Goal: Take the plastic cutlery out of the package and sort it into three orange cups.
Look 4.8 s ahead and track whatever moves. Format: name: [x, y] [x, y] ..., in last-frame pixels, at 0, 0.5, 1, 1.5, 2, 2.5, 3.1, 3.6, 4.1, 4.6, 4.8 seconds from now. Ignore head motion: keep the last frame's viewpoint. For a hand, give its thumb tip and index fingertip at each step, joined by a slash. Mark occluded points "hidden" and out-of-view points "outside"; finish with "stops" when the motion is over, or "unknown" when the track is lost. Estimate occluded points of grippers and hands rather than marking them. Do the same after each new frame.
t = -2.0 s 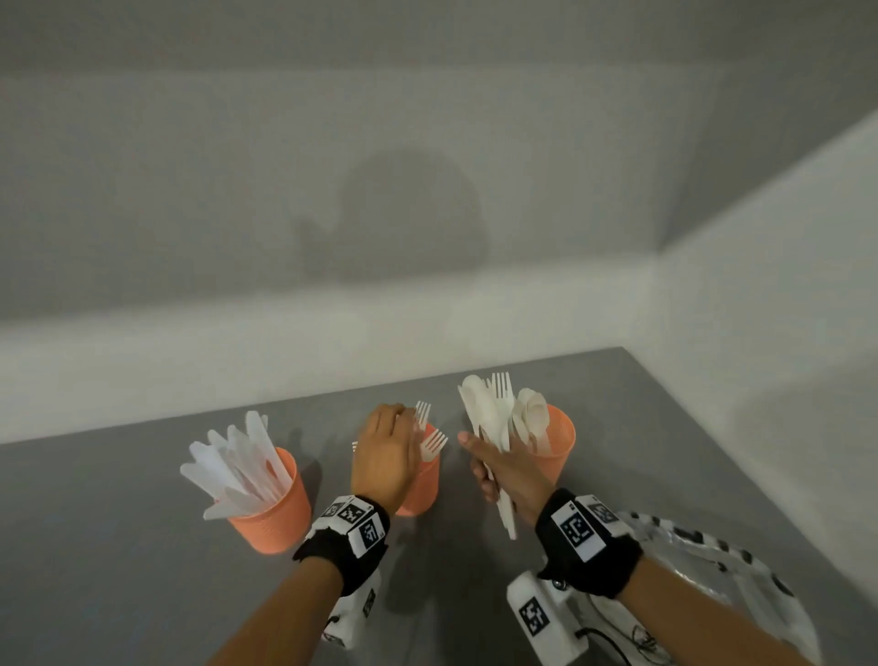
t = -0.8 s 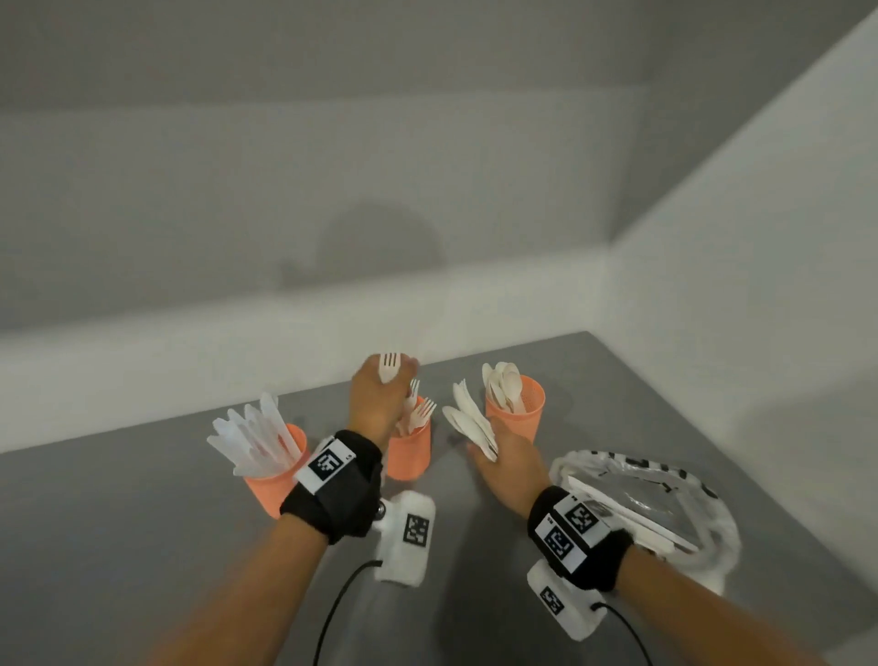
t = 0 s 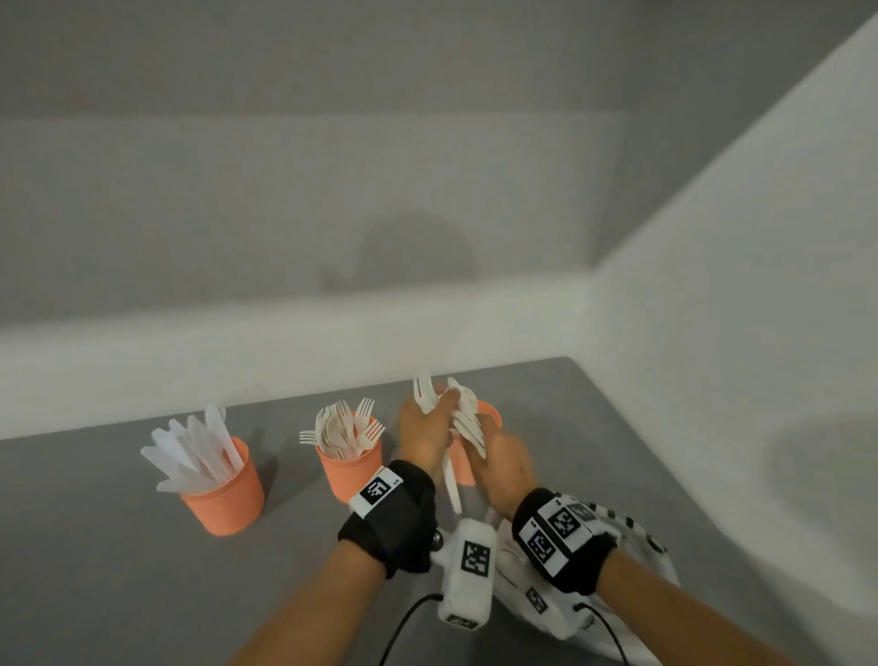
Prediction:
small bunch of white spoons and forks: [469, 426] [518, 428] [505, 427] [481, 419] [472, 404] [462, 369] [498, 373] [468, 411] hidden hidden hidden
few white plastic forks: [436, 433] [403, 379] [442, 406] [426, 401] [416, 380] [428, 361] [311, 382] [349, 420] hidden hidden hidden
left hand: [449, 392]/[458, 402] [425, 324]/[425, 336] [484, 380]/[465, 385] [459, 382]/[437, 373] [446, 361]/[433, 355] [453, 322]/[453, 344] [315, 340]/[328, 380] [356, 396]/[368, 391] [393, 405]/[370, 388] [432, 400]/[418, 375] [490, 479]/[490, 476]
right hand: [460, 431]/[462, 411] [504, 396]/[494, 426] [492, 393]/[476, 423] [455, 388]/[448, 423] [439, 404]/[432, 387] [446, 359]/[439, 347] [472, 348]/[486, 374] [475, 389]/[464, 369] [440, 395]/[450, 384] [487, 371]/[479, 370] [520, 467]/[523, 481]

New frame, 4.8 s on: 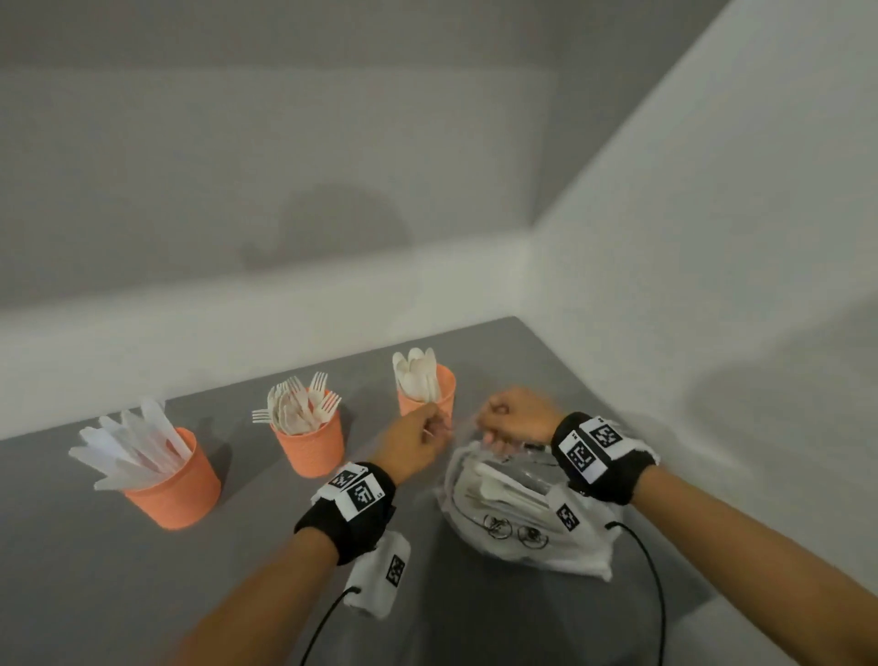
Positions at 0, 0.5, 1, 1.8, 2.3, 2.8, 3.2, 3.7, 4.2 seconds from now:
clear printed plastic bag: [525, 511] [528, 512] [520, 511] [533, 512] [525, 517] [513, 491] stops
large bunch of white plastic cutlery: hidden [506, 493] [497, 485] [519, 474] [533, 454] [431, 398] [318, 421] [263, 414] [239, 448]
left hand: [450, 433]/[451, 431] [461, 495]/[478, 464] [449, 491]/[463, 459] [465, 479]/[465, 454] [464, 479]/[472, 460] [384, 450]/[414, 470] [301, 464]/[325, 443] [242, 447]/[270, 430] [275, 474]/[276, 478]
right hand: [478, 419]/[482, 431] [506, 525]/[500, 492] [491, 513]/[488, 478] [508, 516]/[503, 472] [513, 470]/[512, 460] [405, 382]/[408, 376] [277, 416]/[290, 407] [226, 420]/[229, 399] [206, 449]/[193, 461]

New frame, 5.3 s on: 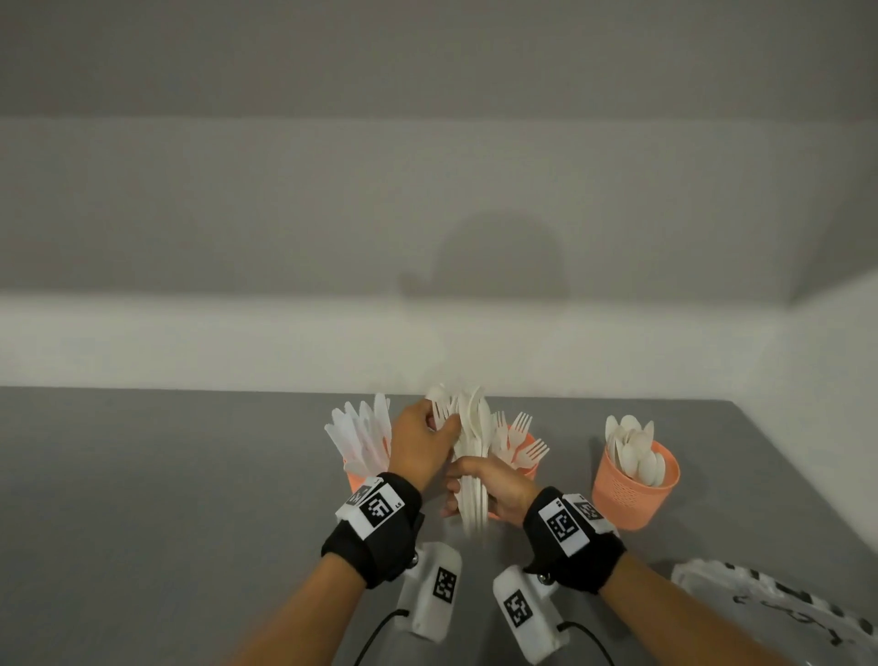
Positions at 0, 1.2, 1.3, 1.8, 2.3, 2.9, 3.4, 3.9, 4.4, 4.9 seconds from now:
large bunch of white plastic cutlery: [472, 456] [502, 453] [503, 451] [495, 440] [498, 438] [500, 444] [510, 457] [525, 462] [529, 458] [545, 465]
translucent plastic knife: hidden hidden hidden [434, 395] [380, 413] hidden hidden hidden hidden hidden
bunch of white plastic forks: hidden hidden hidden hidden hidden hidden hidden hidden [495, 412] [466, 428]
left hand: [455, 415]/[447, 427] [459, 393]/[474, 389] [458, 391]/[471, 389] [409, 350]/[414, 354] [380, 369]/[384, 370] [423, 390]/[421, 379] [478, 400]/[469, 397] [493, 409]/[495, 390] [488, 377]/[482, 383] [500, 397]/[500, 405]
right hand: [443, 467]/[437, 467] [474, 444]/[465, 453] [482, 436]/[474, 450] [461, 427]/[462, 429] [467, 429]/[465, 433] [475, 427]/[462, 425] [487, 439]/[470, 453] [498, 441]/[496, 460] [491, 451]/[495, 458] [521, 440]/[512, 462]

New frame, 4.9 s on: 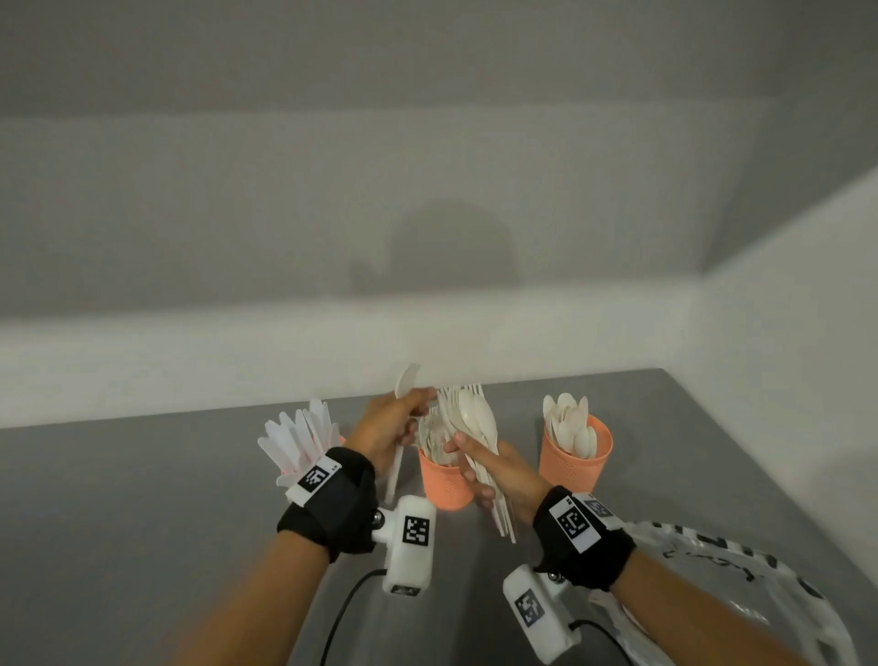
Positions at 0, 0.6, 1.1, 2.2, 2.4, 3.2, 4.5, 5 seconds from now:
large bunch of white plastic cutlery: [479, 453] [486, 460] [505, 449] [475, 448] [475, 448] [521, 467] [617, 455] [620, 432]
bunch of white plastic forks: [401, 426] [430, 454] [386, 409] [414, 434] [391, 408] [445, 420] [549, 418] [567, 433]
left hand: [432, 390]/[433, 398] [449, 414]/[461, 434] [396, 365]/[395, 378] [440, 386]/[449, 407] [393, 354]/[407, 378] [465, 413]/[463, 412] [561, 405]/[570, 424] [601, 393]/[601, 428]
right hand: [453, 431]/[447, 454] [453, 450]/[459, 470] [472, 447]/[476, 458] [449, 459]/[436, 445] [456, 461]/[454, 466] [494, 441]/[500, 473] [587, 437]/[581, 436] [605, 420]/[579, 416]

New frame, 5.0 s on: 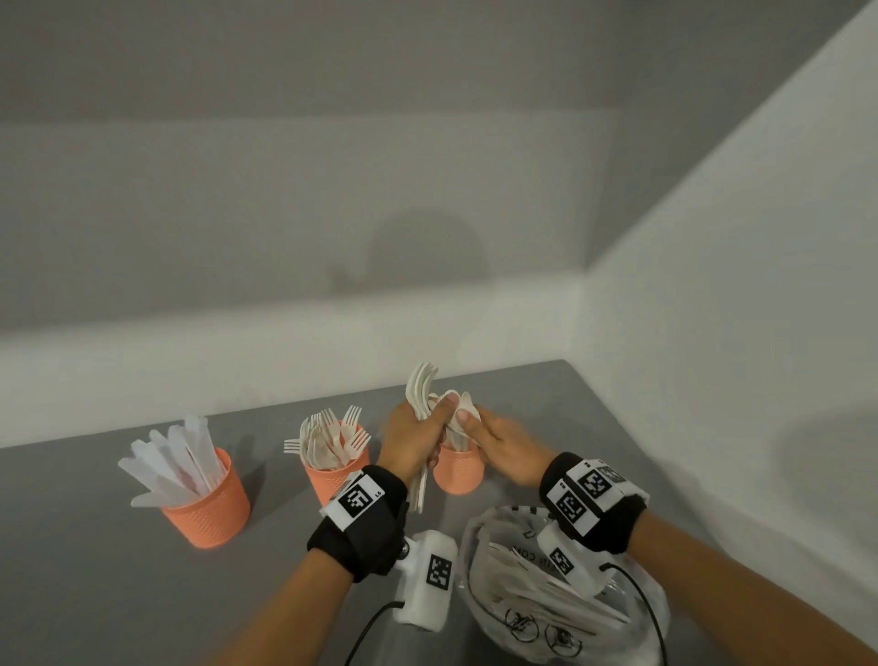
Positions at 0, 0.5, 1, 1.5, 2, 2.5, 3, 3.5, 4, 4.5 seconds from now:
clear printed plastic bag: [560, 588] [560, 588] [560, 588] [560, 588] [560, 588] [560, 588] [560, 588] [560, 588] [560, 588] [567, 608]
large bunch of white plastic cutlery: [473, 423] [462, 420] [490, 377] [485, 392] [454, 418] hidden hidden hidden hidden hidden
bunch of white plastic forks: [418, 428] [414, 413] [337, 372] [322, 404] [344, 413] hidden hidden hidden hidden hidden
left hand: [450, 388]/[451, 421] [443, 390]/[444, 412] [352, 326]/[350, 358] [344, 378]/[344, 398] [360, 400]/[331, 365] [361, 421]/[355, 423] [359, 423]/[342, 416] [370, 409]/[322, 373] [433, 508]/[444, 492] [487, 588]/[505, 556]
right hand: [451, 413]/[444, 411] [455, 423]/[439, 396] [478, 356]/[482, 347] [473, 374]/[478, 389] [455, 394]/[442, 398] [432, 406]/[426, 392] [436, 412]/[431, 391] [417, 400]/[451, 358] [513, 527]/[521, 532] [548, 622]/[545, 571]

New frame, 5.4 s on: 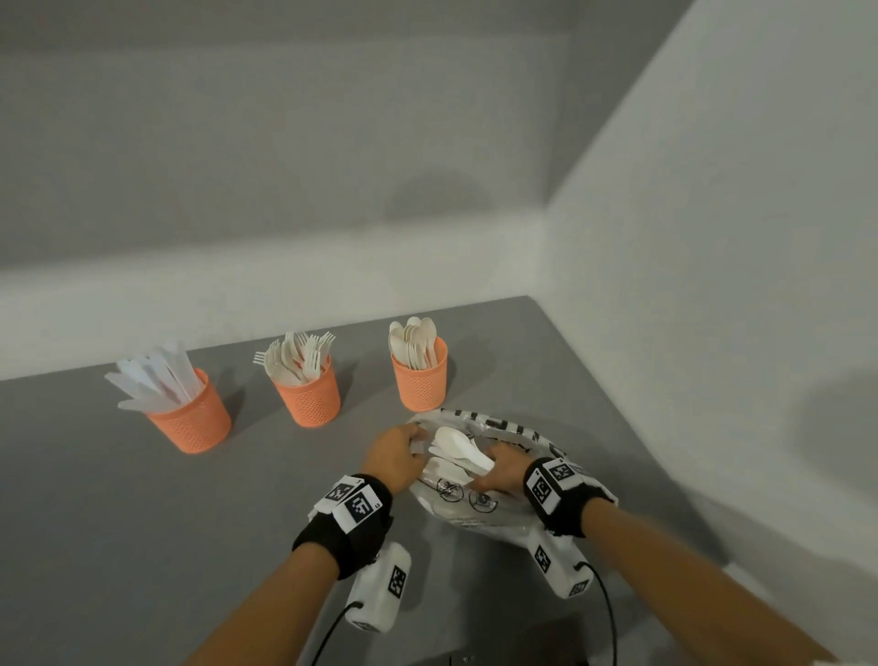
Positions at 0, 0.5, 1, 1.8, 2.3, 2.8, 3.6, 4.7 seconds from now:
bunch of mixed white plastic cutlery: [466, 455] [487, 420] [373, 359] [236, 407] [261, 379] [295, 371] [322, 384] [295, 389]
left hand: [419, 452]/[424, 429] [423, 441]/[431, 430] [327, 426]/[369, 434] [257, 384]/[267, 390] [248, 356]/[239, 358] [270, 366]/[274, 363] [257, 335]/[259, 351] [271, 339]/[265, 360]
right hand: [465, 489]/[470, 465] [448, 419]/[464, 429] [335, 331]/[343, 358] [220, 432]/[224, 438] [243, 406]/[250, 392] [267, 405]/[271, 384] [305, 394]/[315, 404] [277, 365]/[272, 398]

